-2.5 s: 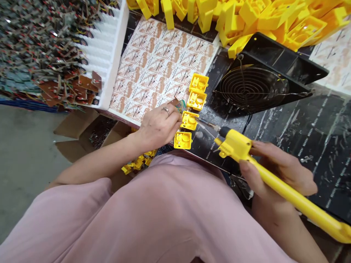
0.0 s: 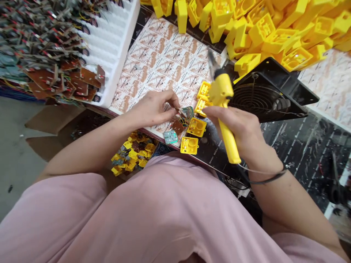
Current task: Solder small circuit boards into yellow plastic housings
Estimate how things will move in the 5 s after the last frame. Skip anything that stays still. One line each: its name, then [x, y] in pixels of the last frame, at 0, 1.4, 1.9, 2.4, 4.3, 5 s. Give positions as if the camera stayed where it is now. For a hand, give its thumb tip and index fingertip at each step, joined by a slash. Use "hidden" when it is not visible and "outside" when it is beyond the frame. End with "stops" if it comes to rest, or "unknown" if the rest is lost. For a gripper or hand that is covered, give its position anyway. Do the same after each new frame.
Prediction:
yellow soldering gun: [223, 110] [208, 46] [202, 94] [226, 84] [260, 166] [245, 158]
green circuit board with wires: [186, 113] [178, 86] [167, 85] stops
brown and green circuit board: [178, 127] hidden [187, 110] [196, 105] [179, 106] [181, 106]
left hand: [174, 112]/[178, 108] [170, 128]/[174, 125] [176, 112]/[181, 108] [186, 129]/[182, 126] [182, 119]/[178, 121] [181, 117]/[178, 119]
right hand: [209, 121]/[200, 112] [181, 77]/[188, 52] [185, 120]/[180, 104] [197, 111]/[201, 93] [237, 155]/[260, 138] [222, 155]/[231, 151]

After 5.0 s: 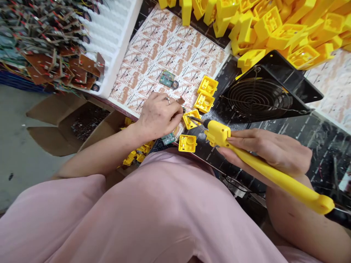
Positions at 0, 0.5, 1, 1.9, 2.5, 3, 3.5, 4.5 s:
yellow soldering gun: [241, 153] [239, 154] [245, 137] [218, 114] [206, 59] [245, 137] [257, 173] [255, 171]
yellow plastic housing: [192, 119] [192, 119] [192, 119] [196, 125] stops
brown and green circuit board: [180, 101] [181, 97] [176, 103] [173, 108] [193, 76] [196, 79] stops
left hand: [180, 111]/[177, 114] [180, 112]/[180, 112] [168, 106]/[168, 107] [168, 102]/[170, 103] [171, 104]/[172, 107] [188, 115]/[191, 116] [189, 116]/[185, 118] [190, 117]/[186, 120]
right hand: [219, 150]/[228, 146] [219, 154]/[225, 151] [220, 140]/[223, 120] [194, 130]/[199, 116] [196, 79]/[192, 69] [216, 138]/[221, 130] [243, 161]/[261, 147] [236, 159]/[245, 154]

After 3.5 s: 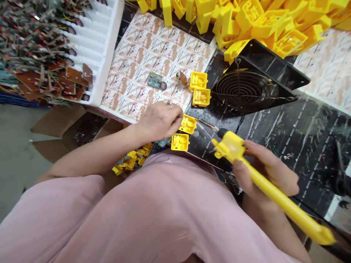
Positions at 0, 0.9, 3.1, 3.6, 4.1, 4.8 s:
yellow soldering gun: [248, 167] [244, 164] [247, 167] [232, 165] [254, 160] [208, 91]
yellow plastic housing: [201, 97] [201, 97] [201, 97] [201, 97] [201, 97] [197, 104]
left hand: [178, 116]/[177, 118] [180, 117]/[178, 120] [182, 120]/[177, 124] [183, 121]/[177, 123] [183, 120]/[178, 123] [179, 80]/[178, 76]
right hand: [234, 156]/[249, 140] [227, 154]/[232, 148] [229, 162]/[233, 162] [218, 162]/[224, 165] [217, 151]/[230, 127] [196, 108]/[192, 97]

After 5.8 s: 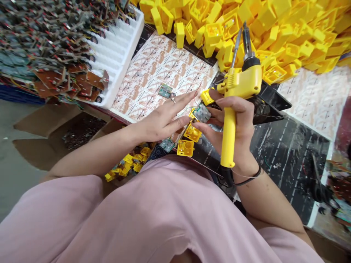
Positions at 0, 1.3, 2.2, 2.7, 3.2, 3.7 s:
yellow soldering gun: [233, 102] hidden [240, 154] [243, 151] [246, 152] [229, 149]
left hand: [188, 115]/[201, 99] [181, 118]/[181, 120] [183, 121]/[180, 120] [183, 113]/[186, 109] [184, 113]/[183, 114] [188, 114]/[187, 115]

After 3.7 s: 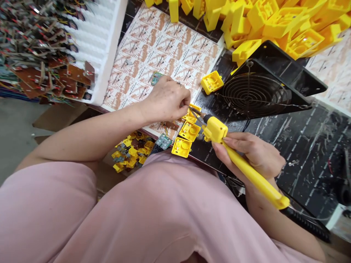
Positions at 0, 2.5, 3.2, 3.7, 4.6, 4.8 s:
yellow soldering gun: [230, 150] hidden [194, 81] [207, 77] [235, 51] [249, 46]
green circuit board with wires: [157, 78] [159, 80] [154, 86] [163, 112] [166, 73] [173, 64]
left hand: [185, 107]/[186, 108] [151, 80]/[157, 69] [160, 87]/[165, 84] [167, 110]/[178, 80] [167, 83]/[179, 86] [172, 98]/[183, 95]

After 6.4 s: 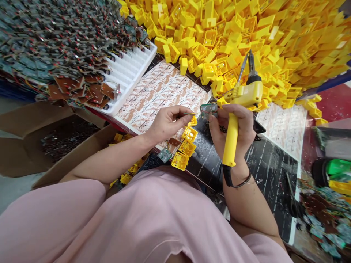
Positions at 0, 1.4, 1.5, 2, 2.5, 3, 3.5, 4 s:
yellow soldering gun: [237, 111] [203, 107] [198, 109] [219, 130] [264, 166] [259, 161] [229, 156] [227, 155]
green circuit board with wires: [209, 110] [165, 117] hidden hidden hidden hidden hidden hidden
left hand: [198, 118]/[194, 116] [183, 108]/[178, 110] [179, 115]/[176, 116] [182, 121]/[184, 123] [192, 120]/[194, 120] [184, 123]/[186, 125] stops
right hand: [210, 116]/[221, 110] [193, 117]/[189, 108] [192, 118]/[186, 109] [201, 133]/[203, 125] [245, 159]/[276, 135] [246, 152]/[264, 142] [214, 150]/[225, 152] [214, 151]/[220, 154]

